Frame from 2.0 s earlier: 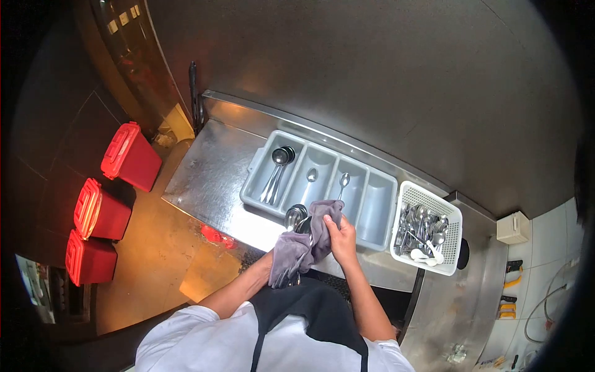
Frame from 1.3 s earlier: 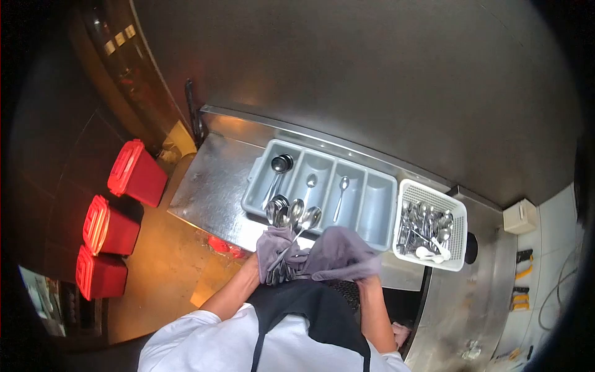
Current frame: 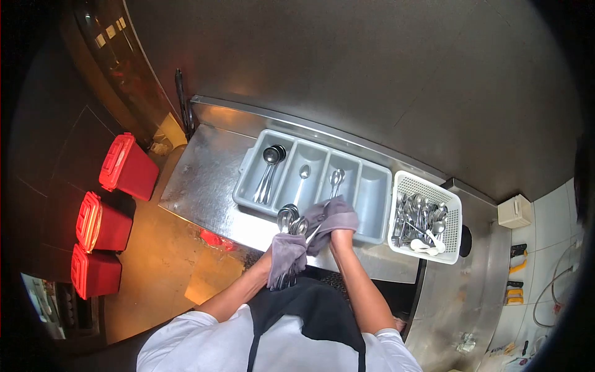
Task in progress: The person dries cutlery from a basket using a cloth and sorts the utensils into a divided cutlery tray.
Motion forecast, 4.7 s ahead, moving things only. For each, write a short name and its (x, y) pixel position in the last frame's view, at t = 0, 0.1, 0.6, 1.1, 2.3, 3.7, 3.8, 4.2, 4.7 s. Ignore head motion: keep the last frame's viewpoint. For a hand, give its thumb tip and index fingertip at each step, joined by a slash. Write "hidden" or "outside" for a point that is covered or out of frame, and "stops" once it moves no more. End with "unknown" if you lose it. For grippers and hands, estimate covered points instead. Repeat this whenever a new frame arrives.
purple-grey cloth: (311, 234) (311, 237) (302, 241) (311, 233) (309, 239) (307, 232) (308, 233) (306, 238) (301, 241)
left hand: (304, 249)/(304, 253) (302, 248)/(304, 251) (298, 247)/(300, 251) (303, 246)/(303, 246) (305, 245)/(307, 243) (302, 236)/(304, 234) (300, 236)/(303, 234) (304, 240)/(305, 240) (298, 236)/(301, 235)
right hand: (332, 204)/(326, 203) (336, 206)/(330, 209) (318, 210)/(312, 212) (339, 202)/(338, 201) (330, 212)/(324, 212) (328, 199)/(321, 202) (336, 198)/(325, 201) (321, 214)/(322, 211) (315, 218)/(307, 217)

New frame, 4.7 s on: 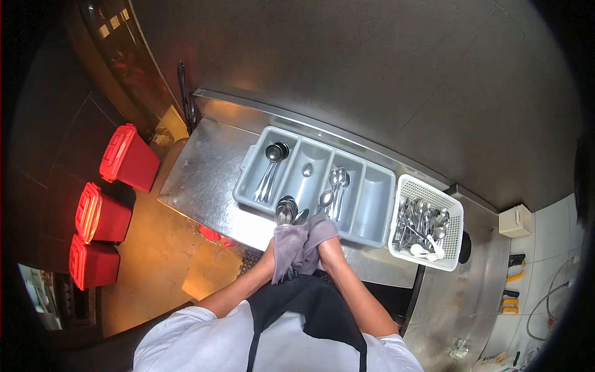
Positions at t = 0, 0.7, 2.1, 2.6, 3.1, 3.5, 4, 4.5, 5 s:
purple-grey cloth: (301, 244) (312, 234) (303, 243) (311, 236) (305, 243) (307, 235) (292, 237) (283, 236) (299, 240)
bunch of metal spoons: (288, 214) (291, 219) (286, 218) (295, 219) (294, 219) (288, 218) (279, 218) (268, 219) (294, 221)
metal spoon: hidden hidden hidden hidden (314, 206) (310, 207) (308, 197) (301, 180) hidden
left hand: (298, 238)/(301, 237) (303, 247)/(305, 244) (295, 241)/(297, 241) (307, 250)/(307, 244) (304, 245)/(305, 240) (299, 244)/(301, 241) (292, 245)/(292, 238) (280, 241)/(284, 242) (296, 246)/(300, 248)
right hand: (316, 220)/(308, 219) (336, 206)/(331, 206) (327, 209)/(317, 212) (331, 213)/(328, 207) (320, 226)/(315, 219) (330, 204)/(324, 203) (304, 210)/(298, 207) (289, 215)/(286, 208) (311, 225)/(312, 208)

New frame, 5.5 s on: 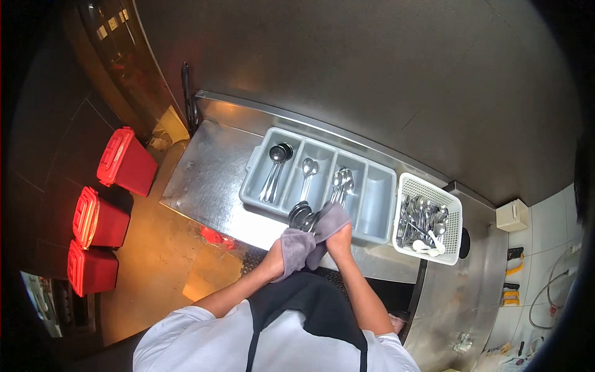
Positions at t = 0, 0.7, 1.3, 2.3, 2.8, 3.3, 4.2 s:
purple-grey cloth: (311, 238) (311, 236) (308, 247) (282, 249) (277, 233) (266, 237) (302, 244)
bunch of metal spoons: (302, 219) (297, 220) (295, 217) (262, 221) (259, 224) (245, 228) (290, 221)
left hand: (307, 245)/(308, 243) (307, 247)/(308, 239) (304, 245)/(306, 237) (271, 243)/(275, 240) (270, 246)/(276, 242) (254, 249)/(260, 244) (292, 253)/(291, 244)
right hand: (321, 219)/(324, 213) (329, 213)/(332, 206) (319, 226)/(315, 222) (288, 204)/(282, 210) (289, 201)/(286, 196) (267, 187)/(258, 198) (306, 231)/(307, 223)

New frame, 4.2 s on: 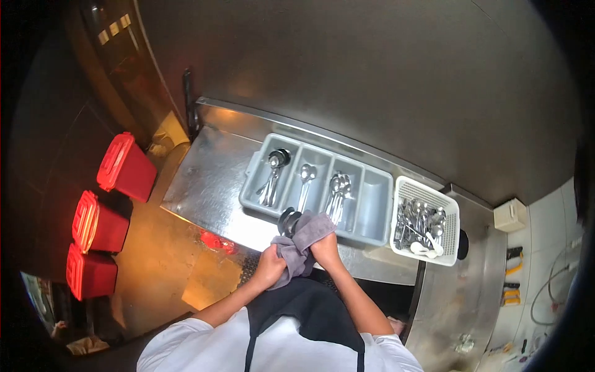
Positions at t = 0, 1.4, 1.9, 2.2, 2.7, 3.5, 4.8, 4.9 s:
purple-grey cloth: (301, 246) (303, 254) (321, 244) (325, 245) (318, 252) (310, 255) (314, 242) (312, 239)
bunch of metal spoons: (289, 223) (298, 225) (312, 223) (306, 231) (299, 244) (278, 237) hidden hidden
metal spoon: hidden hidden hidden hidden hidden (307, 209) (311, 186) (311, 186)
left hand: (291, 255)/(290, 247) (300, 252)/(304, 249) (317, 250)/(319, 246) (318, 256)/(320, 250) (314, 264)/(319, 261) (295, 258)/(300, 254) (307, 258)/(314, 262) (305, 257)/(311, 261)
right hand: (305, 233)/(305, 225) (313, 228)/(307, 230) (332, 219)/(326, 220) (335, 221)/(329, 217) (312, 230)/(304, 229) (300, 234)/(297, 236) (335, 203)/(327, 204) (330, 207)/(319, 208)

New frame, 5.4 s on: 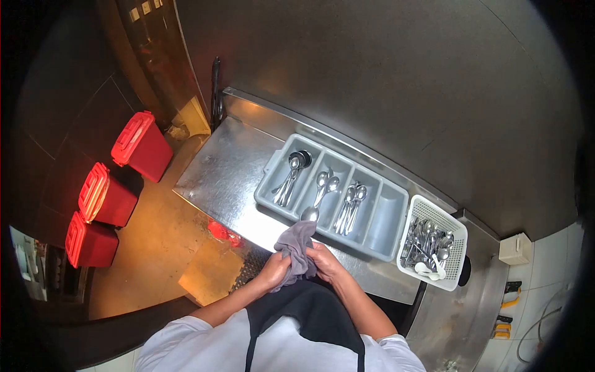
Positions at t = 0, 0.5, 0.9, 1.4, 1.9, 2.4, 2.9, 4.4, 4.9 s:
purple-grey cloth: (296, 251) (289, 245) (285, 250) (239, 221) (329, 256) (384, 272) (417, 271) (405, 267) (398, 269)
large metal spoon: (310, 216) (295, 185) (294, 170) (294, 170) hidden hidden hidden hidden hidden
metal serving spoon: hidden hidden hidden hidden hidden (477, 235) hidden (410, 244) hidden
left hand: (291, 256)/(299, 257) (280, 236)/(289, 237) (271, 221)/(281, 231) (185, 181)/(211, 169) (320, 238)/(328, 214) (392, 260)/(390, 248) (425, 259)/(424, 259) (409, 243)/(417, 251) (401, 251)/(407, 257)
right hand: (300, 248)/(292, 245) (294, 235)/(290, 231) (303, 250)/(297, 246) (343, 263)/(341, 258) (446, 261)/(451, 259) (489, 239)/(490, 238) (436, 237)/(432, 233) (478, 223)/(478, 220) (434, 236)/(438, 232)

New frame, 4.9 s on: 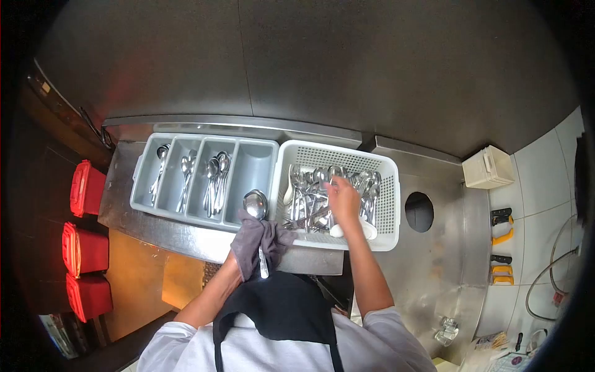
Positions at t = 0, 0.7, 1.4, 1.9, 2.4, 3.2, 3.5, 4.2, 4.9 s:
purple-grey cloth: (258, 244) (250, 243) (261, 240) (252, 240) (207, 260) (230, 260) (230, 253) (238, 250) (226, 254)
bunch of metal spoons and ladles: (257, 210) (253, 211) (278, 216) (286, 204) (300, 199) (232, 211) (239, 201) (247, 203) (236, 207)
left hand: (258, 220)/(267, 227) (259, 222)/(262, 233) (267, 205)/(289, 230) (266, 224)/(280, 216) (208, 237)/(223, 230) (248, 242)/(254, 247) (246, 224)/(257, 232) (259, 234)/(253, 243) (244, 227)/(244, 247)
right hand: (326, 185)/(334, 179) (338, 166)/(343, 164) (296, 191)/(303, 183) (286, 177)/(289, 171) (304, 161)/(305, 157) (337, 191)/(338, 185) (344, 169)/(347, 157) (324, 198)/(334, 197) (336, 192)/(341, 194)

